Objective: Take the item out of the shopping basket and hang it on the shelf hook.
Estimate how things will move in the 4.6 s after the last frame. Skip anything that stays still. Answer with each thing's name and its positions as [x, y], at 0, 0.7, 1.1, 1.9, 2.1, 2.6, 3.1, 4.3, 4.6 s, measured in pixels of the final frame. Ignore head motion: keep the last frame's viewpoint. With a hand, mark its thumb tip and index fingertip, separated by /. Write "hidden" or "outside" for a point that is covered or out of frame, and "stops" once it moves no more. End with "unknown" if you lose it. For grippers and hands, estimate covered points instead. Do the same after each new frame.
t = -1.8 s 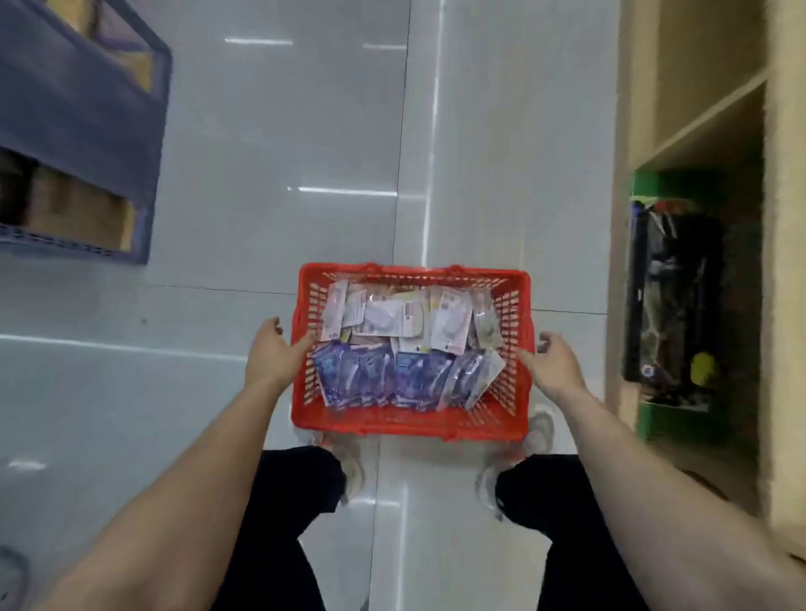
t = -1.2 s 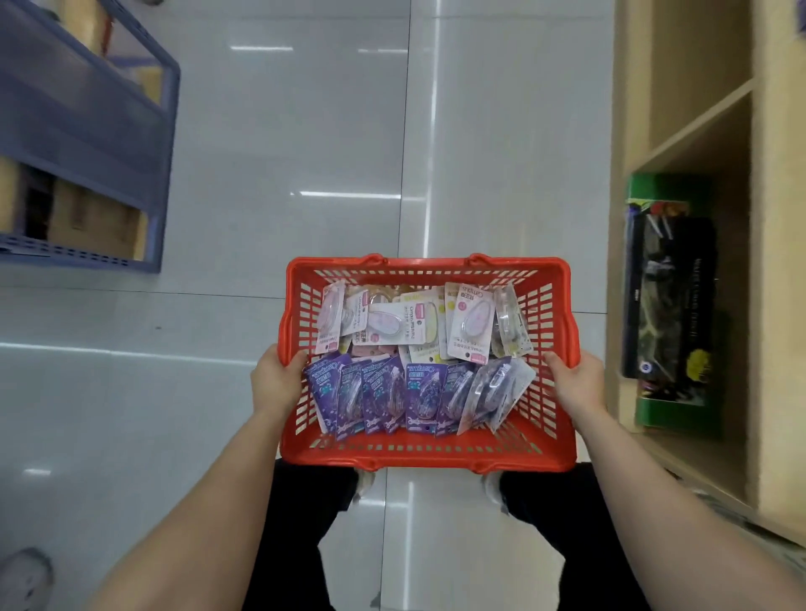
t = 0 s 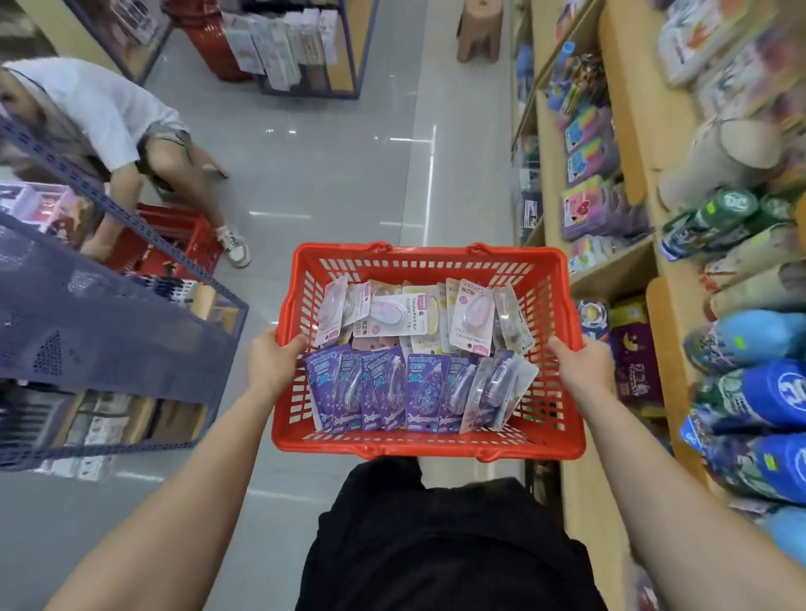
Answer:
red shopping basket: [428, 353] [453, 101] [447, 13] outside outside outside outside outside outside
left hand: [307, 330]/[292, 328] [355, 81]/[347, 88] [364, 2]/[357, 11] outside outside outside outside outside [398, 18]/[396, 24]
right hand: [552, 336]/[551, 343] [541, 91]/[544, 103] outside/[526, 10] outside outside outside outside outside outside

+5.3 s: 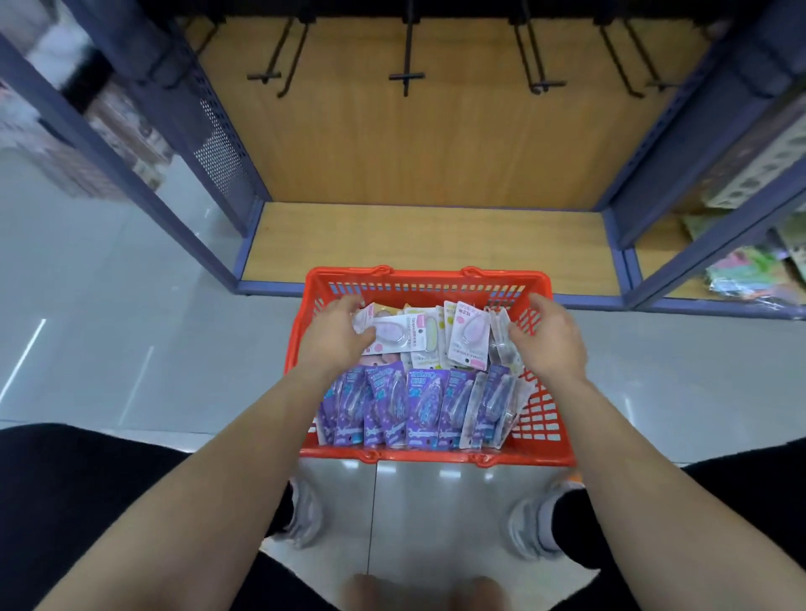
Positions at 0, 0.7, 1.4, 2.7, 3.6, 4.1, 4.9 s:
pink correction tape pack: hidden hidden hidden [389, 316] [454, 333] [446, 310] [475, 312]
pink correction tape pack: [470, 335] [474, 339] [393, 321] [341, 325] [408, 333] [403, 320] [433, 342]
pink correction tape pack: [394, 333] [405, 317] hidden [329, 279] [414, 290] [377, 290] [437, 299]
left hand: [373, 329]/[358, 300] [419, 332]/[397, 311] [392, 304]/[387, 302] [345, 313]/[329, 298] [419, 327]/[415, 314] [405, 310]/[407, 306] [439, 338]/[436, 319]
right hand: [512, 323]/[530, 299] [467, 316]/[479, 304] [413, 332]/[415, 325] [410, 320]/[413, 303] [461, 336]/[457, 323] [461, 319]/[480, 305] [467, 302]/[468, 297]

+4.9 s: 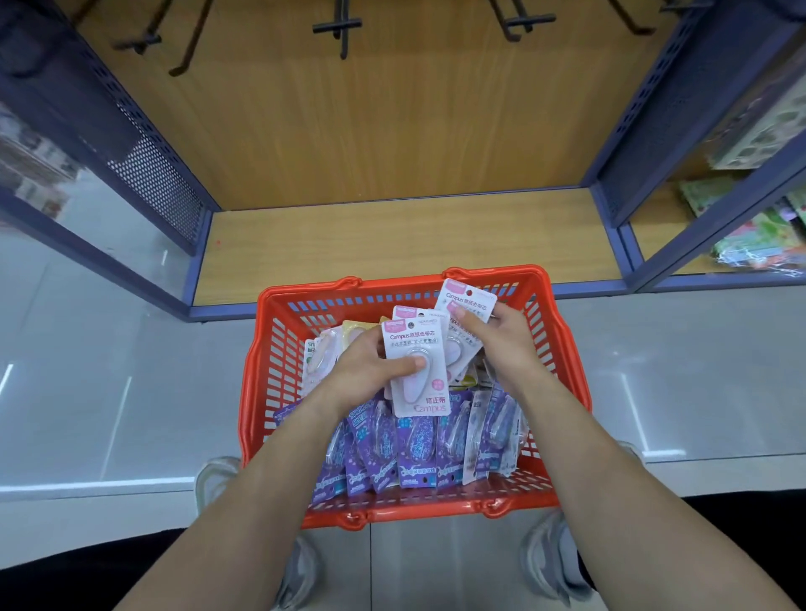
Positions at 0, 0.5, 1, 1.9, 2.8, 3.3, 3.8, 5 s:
pink correction tape pack: [463, 328] [439, 332] [456, 326] [89, 123] outside outside stops
pink correction tape pack: [417, 367] [406, 353] [399, 347] [26, 206] outside outside outside outside
pink correction tape pack: [416, 314] [377, 309] [373, 288] outside outside outside outside outside
pink correction tape pack: hidden [463, 318] [401, 277] outside outside outside outside outside
left hand: [423, 361]/[417, 338] [406, 342]/[405, 325] [411, 335]/[400, 310] [35, 168]/outside outside outside outside outside
right hand: [453, 312]/[454, 306] [444, 334]/[447, 319] [433, 324]/[436, 306] [174, 135]/[174, 131] [58, 129]/[59, 113] outside outside/[37, 192] outside

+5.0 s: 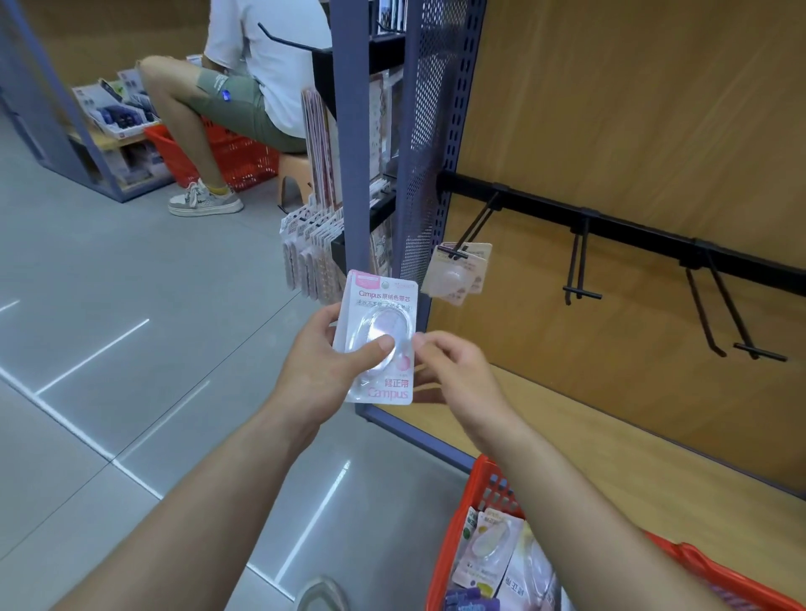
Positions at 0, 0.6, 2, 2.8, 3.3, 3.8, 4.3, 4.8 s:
pink correction tape pack: [380, 338] [460, 310] [479, 253] hidden hidden hidden hidden hidden
pink correction tape pack: [343, 330] [374, 334] [452, 302] [449, 282] stops
green correction tape pack: [602, 606] [602, 606] [602, 606] [602, 606] [602, 606] [590, 604] [582, 610] outside
green correction tape pack: outside outside outside outside outside outside [634, 604] [625, 605]
left hand: [397, 340]/[370, 305] [372, 340]/[364, 313] [404, 353]/[385, 314] [429, 372]/[417, 350] [553, 607]/[533, 554] outside/[571, 566] [596, 600]/[569, 558] [597, 596]/[563, 547]
right hand: [415, 339]/[404, 354] [468, 320]/[471, 319] [454, 312]/[460, 304] [468, 343]/[489, 339] [626, 571]/[641, 563] outside outside/[666, 605] outside/[649, 583]

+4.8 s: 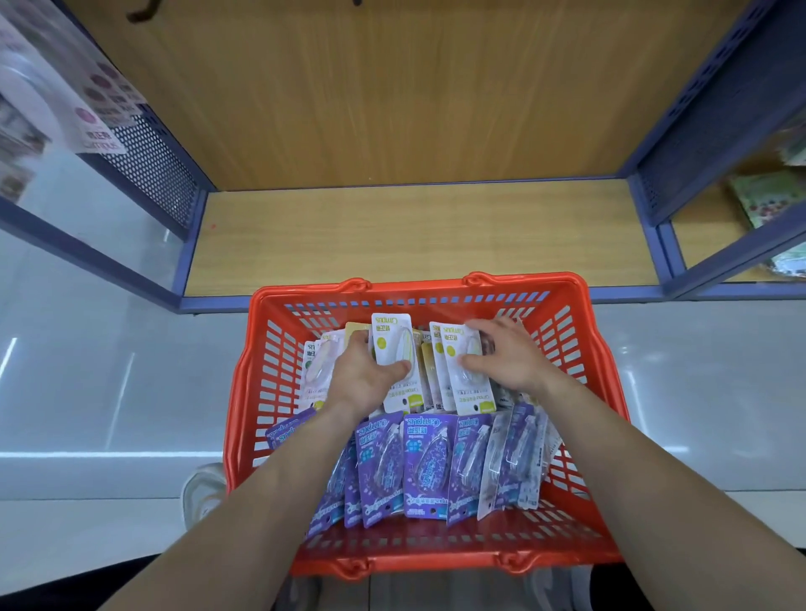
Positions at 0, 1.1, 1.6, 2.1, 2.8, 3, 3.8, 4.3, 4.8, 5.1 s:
green correction tape pack: [467, 369] [470, 374] [480, 365] [477, 344] [501, 330] [483, 332] [488, 396] [474, 335] [454, 337] [474, 342]
green correction tape pack: [440, 365] [449, 378] [453, 377] [455, 378] [443, 438] [416, 414] [412, 469] [391, 333] [371, 323] [372, 361]
green correction tape pack: [397, 362] [417, 363] [401, 357] [387, 352] [385, 416] [360, 398] [369, 427] [314, 312] hidden hidden
green correction tape pack: hidden hidden hidden [360, 342] [339, 386] [320, 374] [322, 509] [284, 303] [291, 280] [309, 281]
left hand: [409, 359]/[379, 334] [428, 367]/[416, 342] [413, 359]/[395, 342] [393, 357]/[385, 334] [430, 465]/[404, 360] [403, 417]/[384, 364] [430, 432]/[420, 369] [380, 369]/[350, 273] [366, 348]/[352, 293] [372, 350]/[354, 285]
right hand: [456, 356]/[469, 321] [455, 367]/[456, 324] [462, 375]/[490, 326] [482, 360]/[490, 307] [577, 439]/[555, 269] [537, 421]/[522, 288] [497, 468]/[465, 334] [479, 389]/[494, 281] [467, 365]/[483, 296] [482, 378]/[505, 308]

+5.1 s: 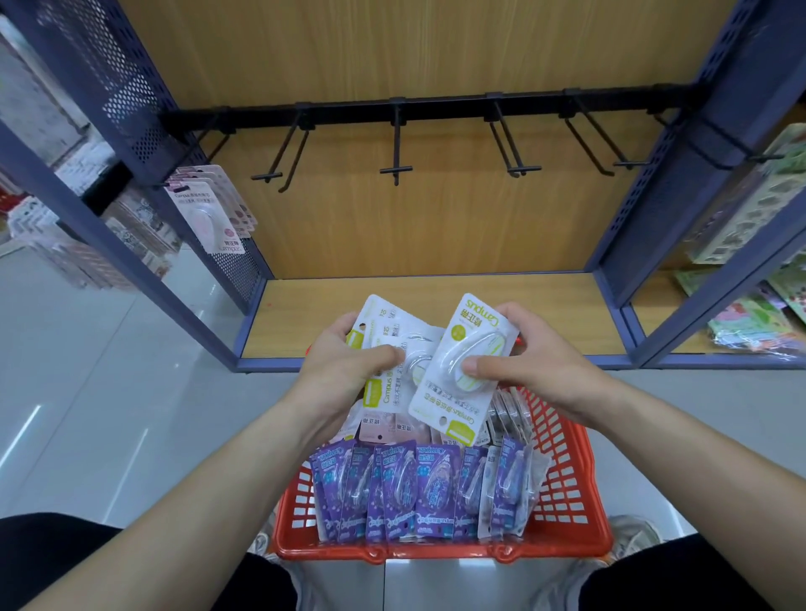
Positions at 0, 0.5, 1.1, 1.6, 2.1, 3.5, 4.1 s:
green correction tape pack: [463, 368] [425, 388] [457, 336] [406, 332] [278, 291] [139, 170] [139, 170]
green correction tape pack: [401, 368] [386, 353] [369, 334] [350, 330] [245, 294] [224, 288] [268, 255]
green correction tape pack: [368, 320] [408, 302] [372, 265] [340, 264] [244, 219] [217, 219] [211, 211]
left hand: [401, 359]/[391, 324] [397, 325]/[383, 305] [379, 320]/[365, 295] [365, 317]/[336, 290] [254, 277]/[237, 246] [234, 281]/[210, 249] [225, 277]/[216, 246]
right hand: [461, 369]/[475, 335] [426, 386]/[438, 357] [469, 320]/[473, 315] [417, 333]/[445, 304] [353, 308]/[351, 297] [226, 305]/[247, 270] [269, 266]/[288, 265]

